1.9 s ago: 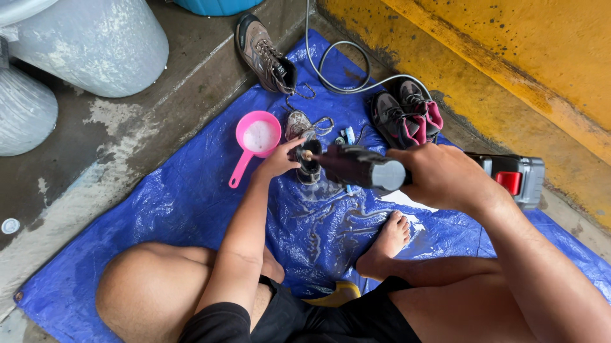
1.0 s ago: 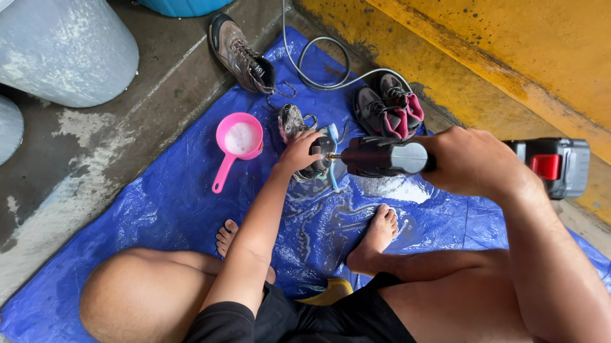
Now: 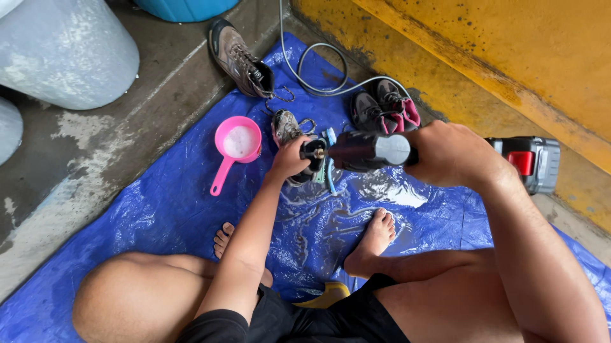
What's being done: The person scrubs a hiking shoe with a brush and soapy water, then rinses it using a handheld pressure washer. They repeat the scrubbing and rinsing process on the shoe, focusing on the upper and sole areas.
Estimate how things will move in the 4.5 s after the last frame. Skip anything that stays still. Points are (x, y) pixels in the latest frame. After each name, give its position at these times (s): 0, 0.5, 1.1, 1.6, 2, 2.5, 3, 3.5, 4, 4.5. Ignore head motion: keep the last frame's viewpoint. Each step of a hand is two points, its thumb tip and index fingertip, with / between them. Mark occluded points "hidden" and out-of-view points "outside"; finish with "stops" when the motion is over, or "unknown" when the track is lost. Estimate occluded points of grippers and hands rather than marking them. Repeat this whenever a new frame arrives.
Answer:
black cordless pressure washer: (420, 155) (389, 160) (353, 167) (352, 169) (364, 165) (366, 165) (347, 166) (371, 166) (345, 182) (336, 190)
left hand: (307, 160)/(311, 141) (279, 153)/(286, 143) (282, 153)/(285, 139) (283, 152)/(290, 140) (276, 155)/(287, 138) (273, 155)/(287, 139) (277, 155)/(290, 139) (278, 165)/(287, 140) (289, 155)/(289, 134) (283, 148)/(293, 135)
right hand: (405, 169)/(416, 161) (378, 174)/(369, 164) (348, 177)/(329, 164) (347, 180)/(326, 170) (358, 178)/(337, 162) (362, 179)/(340, 156) (345, 174)/(327, 163) (367, 180)/(349, 165) (345, 190)/(334, 184) (334, 202)/(326, 190)

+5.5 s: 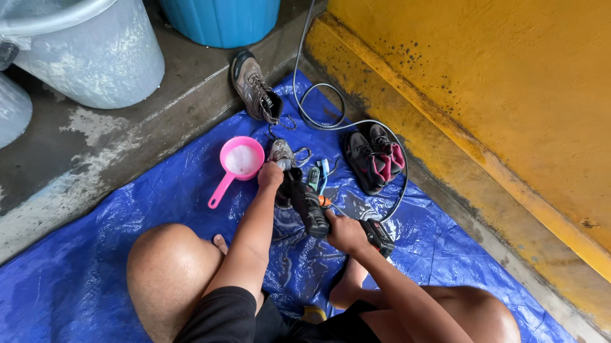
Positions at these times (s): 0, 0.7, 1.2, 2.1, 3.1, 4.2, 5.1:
black cordless pressure washer: (334, 223) (343, 212) (346, 207) (360, 214) (344, 229) (335, 214) (366, 207)
wet brown hiking shoe: (284, 170) (287, 144) (293, 145) (298, 141) (287, 161) (288, 159) (293, 139)
left hand: (280, 170)/(275, 167) (283, 163)/(281, 157) (287, 164)/(281, 130) (287, 157)/(288, 130) (294, 171)/(285, 153) (289, 166)/(287, 156) (282, 157)/(280, 151)
right hand: (330, 235)/(325, 216) (342, 227)/(337, 211) (348, 221)/(342, 207) (360, 234)/(354, 216) (340, 245)/(336, 228) (333, 224)/(330, 210) (348, 220)/(353, 199)

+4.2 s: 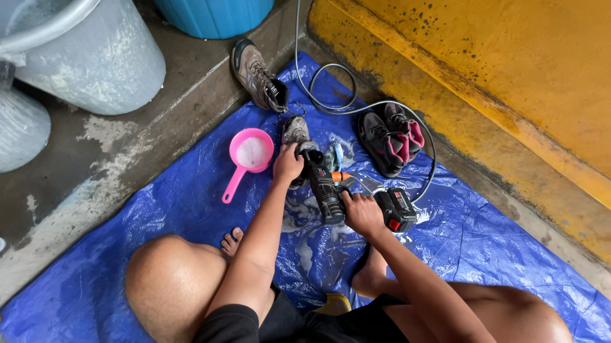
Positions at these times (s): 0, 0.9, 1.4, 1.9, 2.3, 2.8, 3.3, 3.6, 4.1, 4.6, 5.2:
black cordless pressure washer: (351, 200) (380, 192) (381, 200) (376, 214) (365, 208) (368, 213) (370, 208) (368, 205) (366, 205) (374, 206) (378, 211)
wet brown hiking shoe: (299, 147) (302, 126) (304, 143) (304, 157) (323, 162) (321, 164) (322, 143) (303, 148) (306, 154) (314, 139) (315, 140)
left hand: (300, 154)/(298, 144) (292, 145)/(289, 140) (292, 165)/(288, 154) (296, 170)/(294, 170) (307, 178)/(304, 132) (304, 177)/(321, 161) (306, 165)/(305, 155) (297, 174)/(284, 143) (312, 160)/(304, 141) (310, 147)/(313, 132) (312, 145)/(312, 129)
right hand: (349, 211)/(345, 196) (362, 206)/(367, 184) (363, 215)/(368, 193) (368, 229)/(358, 206) (362, 218)/(350, 199) (365, 223)/(353, 204) (363, 219)/(354, 200) (363, 217)/(353, 197) (364, 216)/(352, 201) (374, 222)/(366, 202) (380, 229)/(370, 208)

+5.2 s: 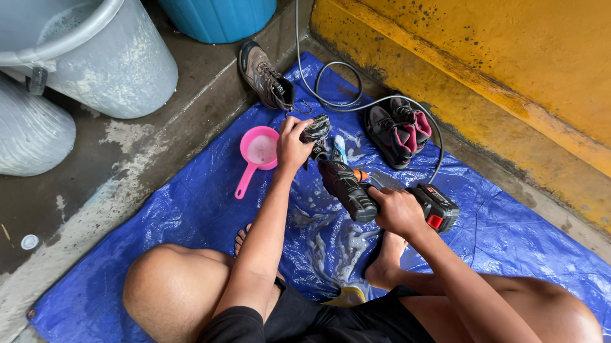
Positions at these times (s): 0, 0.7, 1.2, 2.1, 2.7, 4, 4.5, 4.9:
black cordless pressure washer: (380, 199) (377, 191) (373, 190) (394, 200) (408, 191) (429, 161) (433, 162) (429, 164)
wet brown hiking shoe: (315, 133) (307, 133) (305, 134) (306, 174) (303, 181) (311, 160) stops
left hand: (312, 139)/(311, 123) (321, 142)/(312, 127) (306, 144)/(307, 135) (300, 151)/(300, 148) (302, 180)/(304, 177) (311, 161)/(309, 164) (306, 163)/(303, 165) (300, 153)/(305, 148)
right hand: (382, 217)/(372, 197) (375, 208)/(365, 189) (371, 203)/(362, 187) (397, 216)/(376, 200) (403, 204)/(385, 186) (409, 168)/(404, 157) (413, 171)/(409, 158) (404, 179)/(406, 166)

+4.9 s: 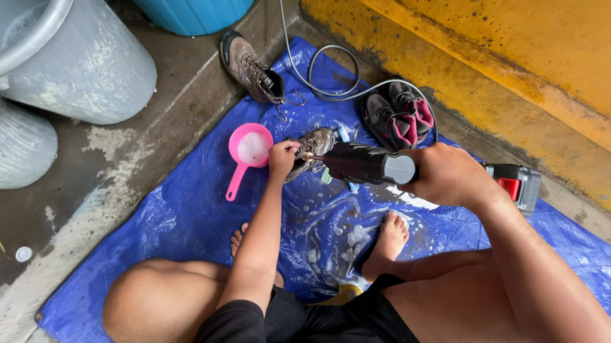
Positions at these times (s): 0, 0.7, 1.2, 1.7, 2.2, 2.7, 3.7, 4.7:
black cordless pressure washer: (425, 172) (408, 171) (368, 178) (381, 173) (402, 170) (408, 161) (416, 173) (407, 190)
left hand: (295, 148)/(300, 143) (294, 148)/(295, 134) (290, 143)/(286, 132) (292, 145)/(284, 135) (290, 149)/(285, 139) stops
right hand: (397, 190)/(400, 173) (380, 185)/(383, 169) (353, 191)/(341, 172) (364, 186)/(354, 168) (379, 184)/(378, 165) (381, 175)/(383, 156) (383, 192)/(393, 173) (379, 210)/(377, 191)

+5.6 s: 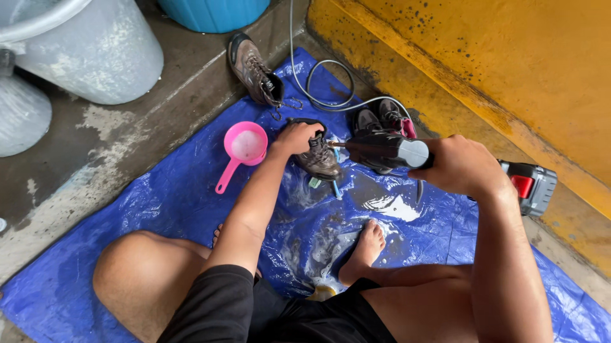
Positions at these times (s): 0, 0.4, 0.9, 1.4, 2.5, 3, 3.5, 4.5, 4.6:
black cordless pressure washer: (437, 163) (414, 176) (398, 178) (401, 165) (394, 164) (400, 170) (406, 177) (401, 181) (400, 184)
wet brown hiking shoe: (313, 152) (302, 151) (303, 143) (288, 145) (288, 166) (290, 170) (297, 182) (298, 134) (296, 133)
left hand: (302, 142)/(323, 131) (291, 155)/(296, 146) (303, 172)/(288, 152) (291, 176)/(279, 152) (280, 146)/(273, 153) (277, 144)/(268, 149) (293, 153)/(281, 158) (291, 160)/(300, 140) (293, 163)/(297, 148)
right hand: (410, 176)/(421, 162) (389, 188)/(394, 173) (374, 190)/(374, 174) (381, 179)/(380, 161) (369, 178)/(377, 162) (378, 182)/(381, 167) (385, 190)/(384, 168) (384, 194)/(379, 171) (380, 198)/(373, 175)

